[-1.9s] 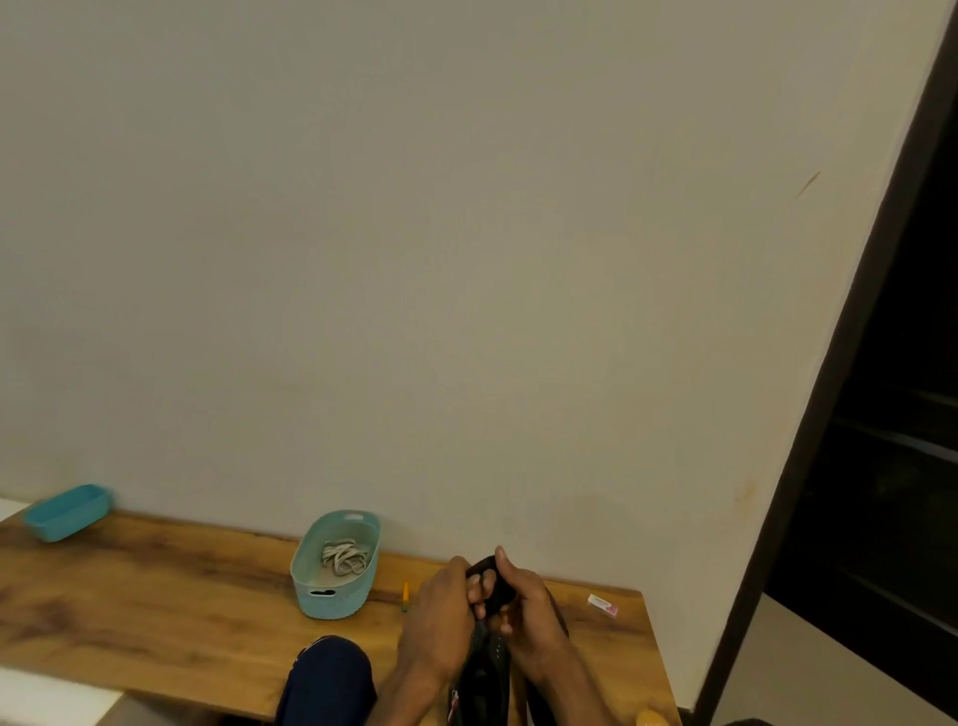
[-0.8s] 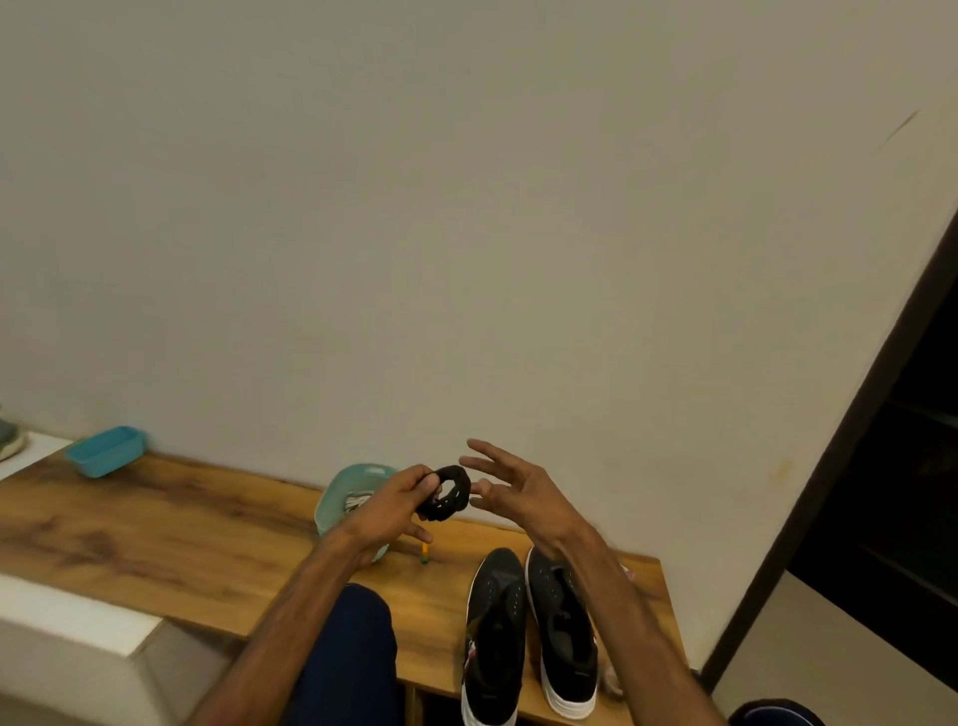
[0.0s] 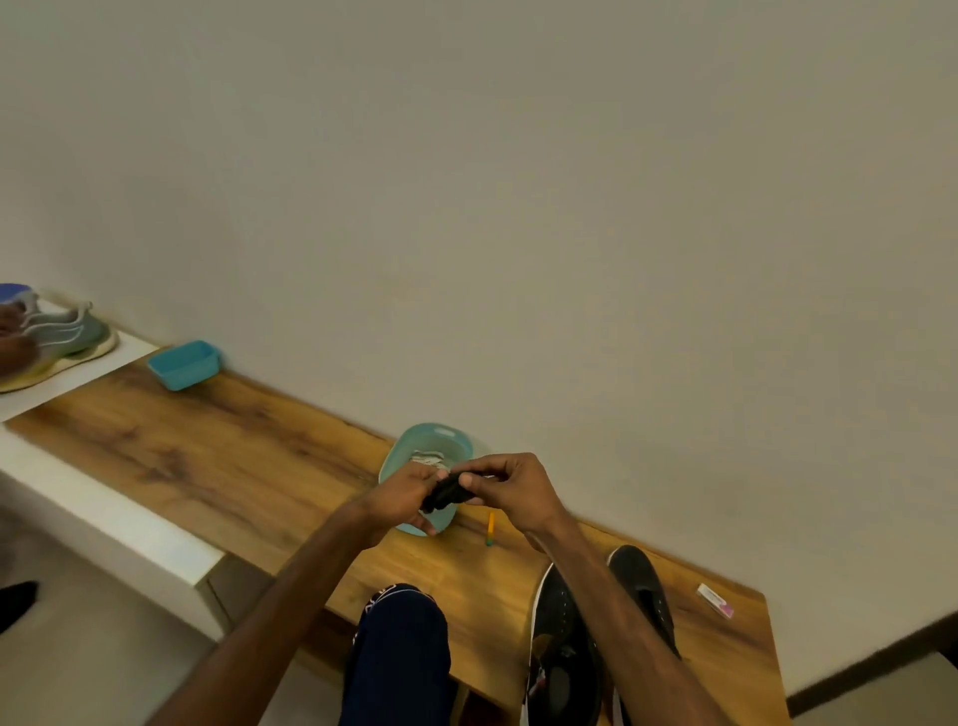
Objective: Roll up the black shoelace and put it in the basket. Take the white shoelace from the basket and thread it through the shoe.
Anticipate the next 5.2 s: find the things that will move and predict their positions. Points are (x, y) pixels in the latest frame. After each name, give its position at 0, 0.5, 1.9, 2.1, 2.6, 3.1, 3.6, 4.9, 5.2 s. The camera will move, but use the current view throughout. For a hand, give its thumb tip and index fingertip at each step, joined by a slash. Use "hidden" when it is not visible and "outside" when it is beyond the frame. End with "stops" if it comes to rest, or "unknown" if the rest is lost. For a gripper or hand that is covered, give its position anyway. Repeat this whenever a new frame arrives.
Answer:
black shoelace: (448, 489) (461, 462) (410, 533) (413, 533) (415, 537) (427, 538) stops
white shoelace: (428, 458) (428, 458) (428, 458) (428, 458) (428, 458) (428, 458) (423, 477) (449, 411) (502, 406)
left hand: (446, 471)/(462, 493) (404, 516)/(406, 488) (395, 551)/(394, 545) (395, 550)/(394, 544) (380, 541)/(390, 518) (385, 529)/(383, 493) (402, 512)/(394, 484) (408, 513)/(392, 480) (456, 477)/(444, 451)
right hand: (461, 481)/(455, 468) (475, 468)/(476, 459) (424, 528)/(429, 521) (436, 515)/(430, 506) (429, 527)/(425, 524) (452, 521)/(431, 515) (435, 482)/(435, 470) (451, 404)/(458, 401) (517, 405)/(518, 403)

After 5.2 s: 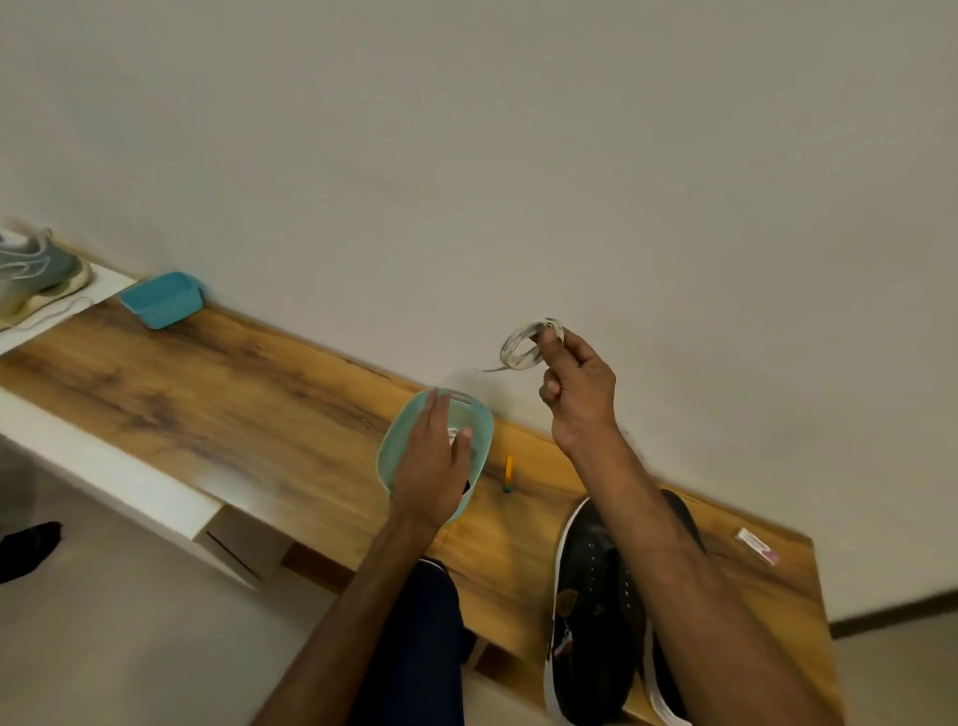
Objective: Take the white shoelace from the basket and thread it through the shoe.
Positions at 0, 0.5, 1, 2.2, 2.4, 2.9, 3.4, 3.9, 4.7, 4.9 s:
white shoelace: (527, 344) (665, 575) (615, 645) (602, 590) (618, 614) (653, 658) (684, 708) (638, 600) (728, 619) (751, 637)
black sneaker with white sole: (674, 599) (674, 599) (674, 596) (672, 590) (673, 591) (649, 638) stops
black sneaker with white sole: (596, 614) (596, 614) (594, 609) (573, 560) (578, 566) (587, 576) stops
left hand: (470, 428)/(455, 396) (655, 567)/(661, 555) (603, 633)/(597, 634) (588, 577)/(589, 578) (599, 593)/(607, 599) (635, 635)/(653, 634) (645, 661)/(667, 645) (574, 565)/(594, 560) (677, 590)/(694, 572) (709, 603)/(729, 592)
right hand: (545, 341)/(547, 338) (665, 570)/(660, 558) (684, 694)/(690, 654) (676, 656)/(701, 622) (670, 693)/(678, 669) (659, 693)/(658, 679) (751, 652)/(728, 641) outside (795, 566)/(770, 561) (760, 573)/(737, 567)

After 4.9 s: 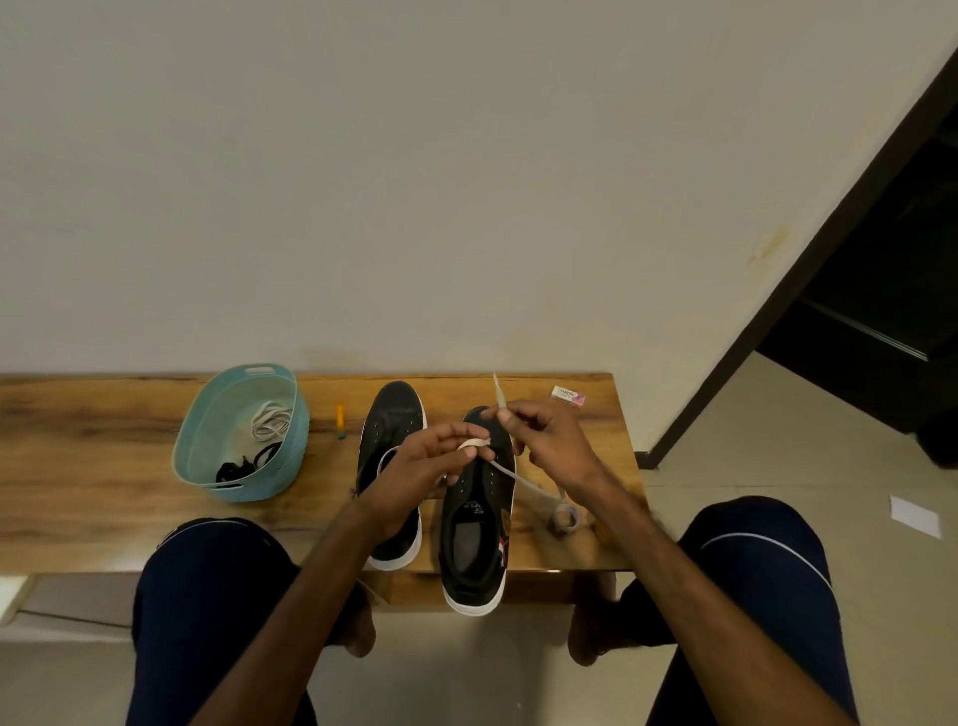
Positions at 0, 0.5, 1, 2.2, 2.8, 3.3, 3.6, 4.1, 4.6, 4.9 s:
white shoelace: (491, 461) (440, 449) (449, 450) (520, 367) (565, 390) (608, 330) (610, 320) (561, 424) (558, 429) (546, 431)
left hand: (467, 451)/(484, 436) (317, 397)/(325, 378) (406, 434)/(406, 374) (582, 270)/(655, 210) (584, 235)/(663, 158) (540, 268)/(609, 198) (515, 256)/(577, 179) (517, 370)/(572, 359) (524, 407)/(564, 377) (490, 430)/(495, 430)
right hand: (505, 410)/(491, 413) (590, 363)/(572, 361) (562, 378)/(545, 380) (585, 365)/(566, 365) (591, 356)/(574, 356) (608, 352)/(591, 352) (612, 353)/(594, 351) (573, 394)/(563, 408) (583, 430)/(586, 438) (577, 421)/(577, 419)

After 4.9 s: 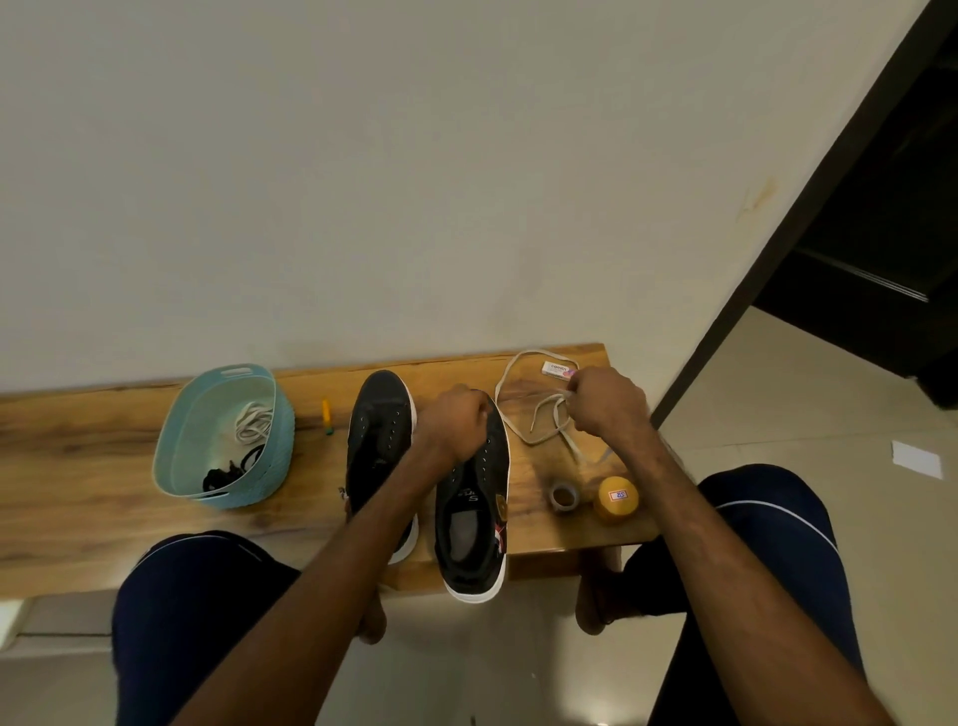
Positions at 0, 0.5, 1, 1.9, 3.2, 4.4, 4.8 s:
white shoelace: (536, 412) (535, 390) (533, 391) (535, 385) (540, 399) (540, 398) (528, 401)
left hand: (478, 415)/(483, 414) (474, 458)/(473, 442) (478, 462)/(474, 445) (475, 448)/(479, 446) (435, 460)/(443, 450) (397, 409)/(402, 410) (404, 414)/(409, 413)
right hand: (567, 398)/(567, 396) (516, 445)/(507, 446) (507, 450)/(505, 450) (504, 453)/(501, 442) (469, 454)/(462, 454) (473, 472)/(461, 443) (472, 469)/(463, 440)

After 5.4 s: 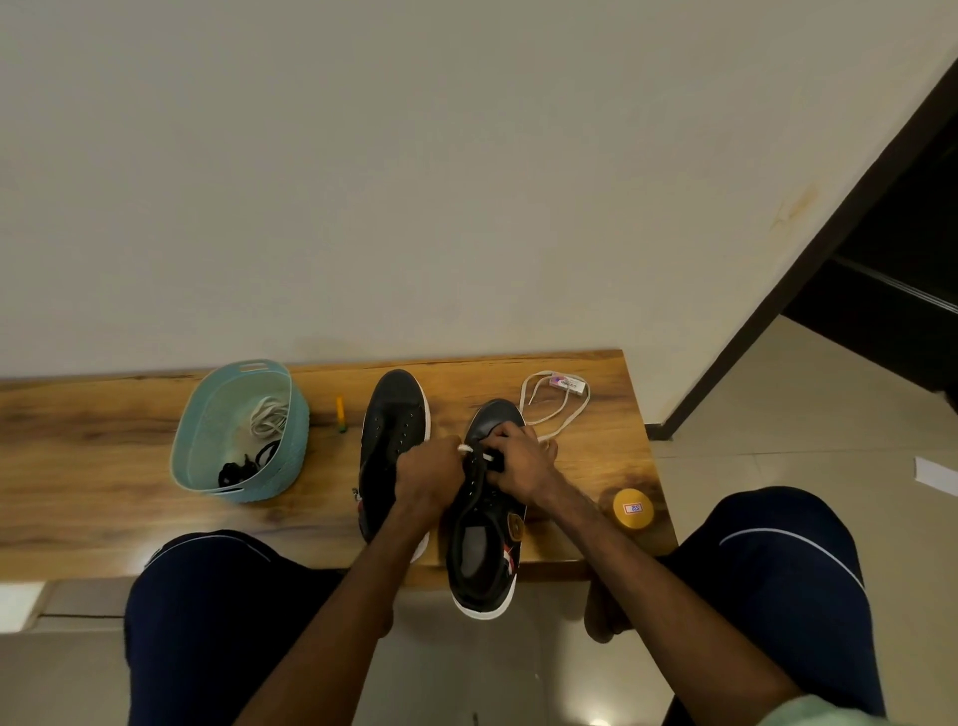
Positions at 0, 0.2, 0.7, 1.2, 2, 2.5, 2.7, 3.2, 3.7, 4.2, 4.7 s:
white shoelace: (539, 415) (525, 418) (483, 451) (482, 454) (495, 405) (472, 376) (473, 384) (493, 425) (483, 455) (485, 454) (481, 462)
left hand: (455, 441)/(451, 445) (425, 418)/(441, 421) (375, 397)/(392, 399) (404, 413)/(422, 434) (360, 261)/(386, 248) (348, 122)/(372, 116) (324, 87)/(371, 95) (294, 150)/(358, 179) (452, 441)/(458, 446) (452, 437)/(445, 438) (403, 376)/(427, 394)
right hand: (484, 473)/(477, 445) (484, 473)/(477, 444) (482, 457)/(488, 427) (508, 439)/(522, 426) (471, 259)/(485, 278) (461, 129)/(427, 141) (449, 157)/(419, 140) (490, 219)/(477, 243) (502, 456)/(511, 449) (487, 476)/(516, 434) (521, 397)/(514, 393)

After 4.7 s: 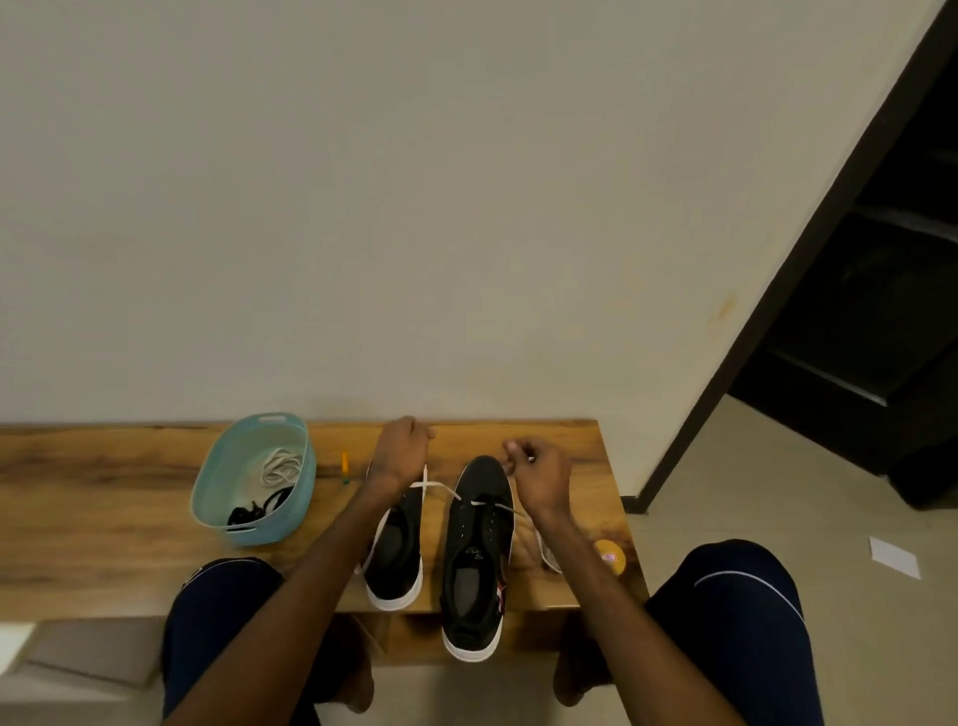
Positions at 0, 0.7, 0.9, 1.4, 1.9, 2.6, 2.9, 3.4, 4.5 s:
white shoelace: (476, 501) (489, 409) (466, 543) (468, 500) (469, 501) (480, 534) (484, 406) (485, 402) (474, 503)
left hand: (414, 424)/(433, 441) (429, 173)/(445, 170) (433, 283)/(453, 285) (459, 511)/(463, 532) (472, 524)/(460, 520) (437, 305)/(461, 304) (447, 203)/(448, 184) (453, 169)/(452, 149) (437, 478)/(439, 483)
right hand: (512, 447)/(506, 443) (480, 216)/(467, 225) (498, 305)/(488, 298) (498, 502)/(503, 504) (503, 500)/(513, 508) (505, 279)/(497, 278) (486, 195)/(472, 200) (488, 184)/(480, 179) (518, 455)/(517, 455)

